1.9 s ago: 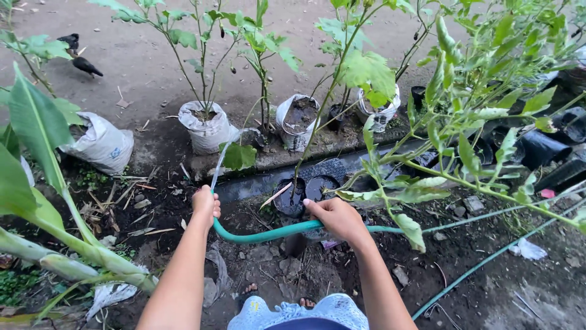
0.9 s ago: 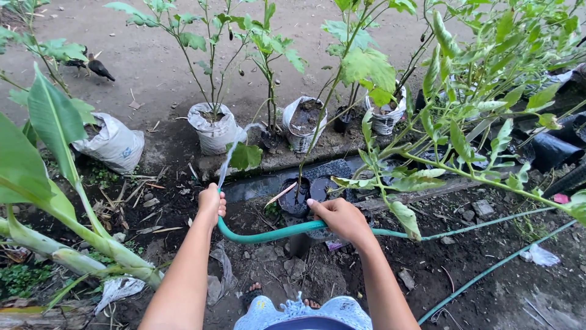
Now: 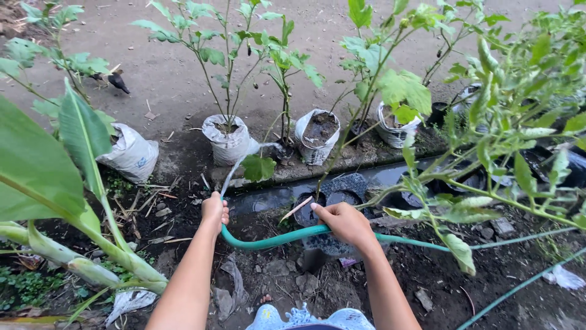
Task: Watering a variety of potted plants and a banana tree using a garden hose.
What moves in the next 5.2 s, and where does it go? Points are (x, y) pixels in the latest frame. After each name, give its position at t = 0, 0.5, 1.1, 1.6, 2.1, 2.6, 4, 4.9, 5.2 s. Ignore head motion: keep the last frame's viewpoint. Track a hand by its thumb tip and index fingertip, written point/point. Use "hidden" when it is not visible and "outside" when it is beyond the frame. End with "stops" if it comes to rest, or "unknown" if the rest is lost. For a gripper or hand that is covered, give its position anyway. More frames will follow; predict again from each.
green garden hose: (279, 239) (264, 232) (258, 232) (259, 231) (259, 231) (260, 229) (246, 221) (252, 202) (270, 184)
left hand: (219, 194)/(224, 204) (189, 189)/(198, 196) (181, 184)/(190, 192) (182, 184)/(191, 193) (181, 184)/(190, 192) (180, 180)/(189, 188) (160, 152)/(170, 162) (130, 127)/(140, 135) (143, 133)/(147, 136)
right hand: (312, 207)/(325, 229) (298, 202)/(313, 223) (293, 203)/(308, 224) (295, 203)/(308, 224) (294, 204)/(310, 224) (295, 201)/(306, 220) (281, 239)/(294, 241) (335, 239)/(351, 237) (343, 234)/(355, 245)

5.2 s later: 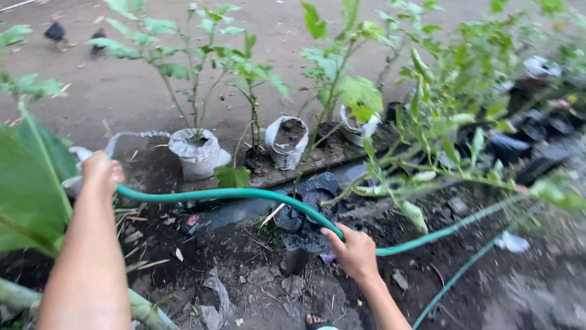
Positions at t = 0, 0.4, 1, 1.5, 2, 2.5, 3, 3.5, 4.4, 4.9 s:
green garden hose: (247, 192) (182, 175) (172, 200) (73, 282) outside outside outside outside outside outside
left hand: (104, 155)/(109, 158) (122, 150)/(127, 155) (125, 205)/(133, 213) outside outside outside outside outside outside outside
right hand: (324, 231)/(336, 240) (222, 270)/(229, 309) (228, 280)/(238, 307) (160, 310)/(180, 328) (81, 244)/(103, 276) (12, 226)/(32, 265) (36, 203)/(60, 236) (45, 196)/(70, 229) (63, 188)/(85, 220) (71, 179)/(89, 212)

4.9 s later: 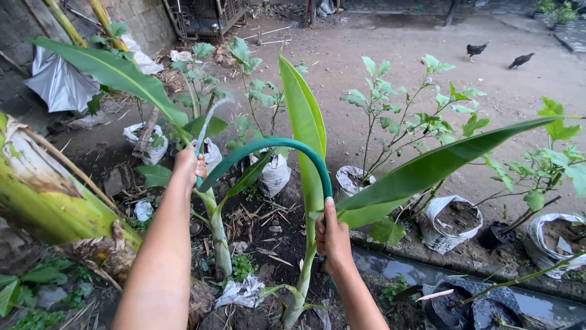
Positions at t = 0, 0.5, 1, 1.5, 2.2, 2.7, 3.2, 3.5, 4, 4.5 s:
green garden hose: (277, 141) (287, 143) (288, 142) (291, 144) (289, 147) (287, 147) (290, 150) (290, 149) (287, 150) (286, 151)
left hand: (193, 146)/(199, 156) (205, 155)/(210, 161) (205, 144)/(209, 153) (200, 127)/(207, 137) (198, 122)/(205, 130) (206, 138)/(210, 144) (205, 138)/(208, 145) (204, 142)/(207, 147) (204, 151)/(207, 156) (205, 157)/(209, 167)
right hand: (331, 200)/(326, 231) (337, 200)/(333, 230) (339, 201)/(334, 231) (342, 204)/(336, 234) (340, 205)/(333, 236) (337, 207)/(330, 237) (337, 210)/(332, 240) (337, 208)/(333, 237) stops

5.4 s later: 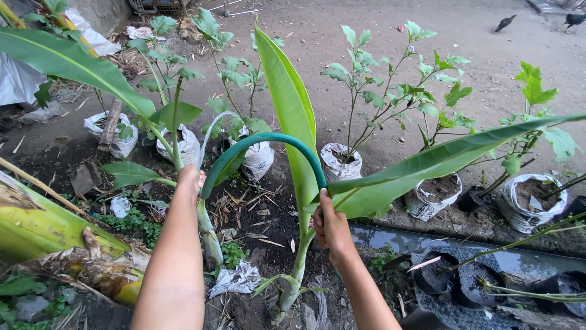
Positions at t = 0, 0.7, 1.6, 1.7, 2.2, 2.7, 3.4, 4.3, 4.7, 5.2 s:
green garden hose: (271, 137) (269, 132) (267, 134) (266, 134) (263, 133) (263, 134) (259, 138) (258, 134) (258, 134) (253, 135)
left hand: (193, 164)/(200, 171) (194, 166)/(201, 172) (193, 168)/(200, 172) (193, 167)/(201, 173) (191, 169)/(199, 175) (189, 177)/(196, 179) (185, 182)/(190, 183) (190, 181)/(195, 184) (185, 182)/(191, 185) (183, 182)/(192, 187)
right hand: (326, 192)/(327, 224) (323, 189)/(322, 220) (321, 190)/(320, 222) (321, 189)/(320, 221) (318, 188)/(318, 219) (317, 189)/(318, 221) (313, 191)/(315, 224) (313, 188)/(313, 220) stops

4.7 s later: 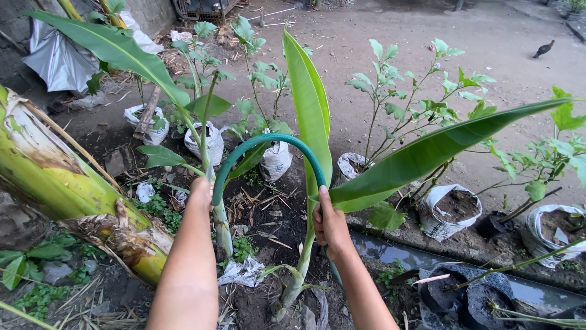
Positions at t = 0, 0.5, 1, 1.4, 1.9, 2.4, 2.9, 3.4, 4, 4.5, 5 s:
green garden hose: (277, 137) (272, 137) (266, 138) (230, 136) (225, 138) (223, 135) (222, 130) stops
left hand: (203, 178)/(208, 182) (202, 178)/(209, 183) (193, 181)/(200, 186) (163, 179)/(172, 184) (144, 174)/(152, 178) (132, 160)/(143, 167) (134, 152)/(141, 160) (134, 155)/(142, 162) (137, 156)/(145, 161) (133, 158)/(139, 162) (135, 160)/(143, 165)
right hand: (326, 189)/(324, 220) (322, 188)/(323, 220) (318, 191)/(318, 222) (293, 188)/(296, 221) (288, 190)/(291, 224) (287, 188)/(291, 221) (286, 186)/(289, 220) (284, 185)/(286, 219) (281, 185)/(285, 220) (281, 186)/(285, 221) (288, 176)/(293, 208)

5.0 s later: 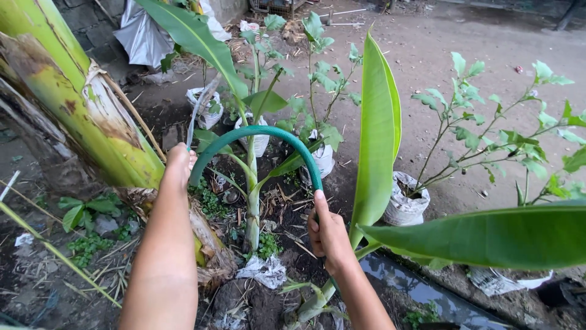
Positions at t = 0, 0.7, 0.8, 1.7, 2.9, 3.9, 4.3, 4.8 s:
green garden hose: (262, 130) (249, 114) (247, 114) (239, 112) (229, 114) (227, 111) stops
left hand: (183, 144)/(189, 150) (189, 146)/(198, 151) (189, 143)/(198, 150) (192, 145)/(195, 151) (178, 147)/(187, 154) (173, 142)/(182, 149) (172, 140)/(181, 147) (172, 136)/(180, 143)
right hand: (322, 194)/(320, 230) (300, 159)/(302, 189) (297, 155)/(298, 185) (282, 147)/(283, 174) (269, 145)/(272, 173) (271, 145)/(275, 171) stops

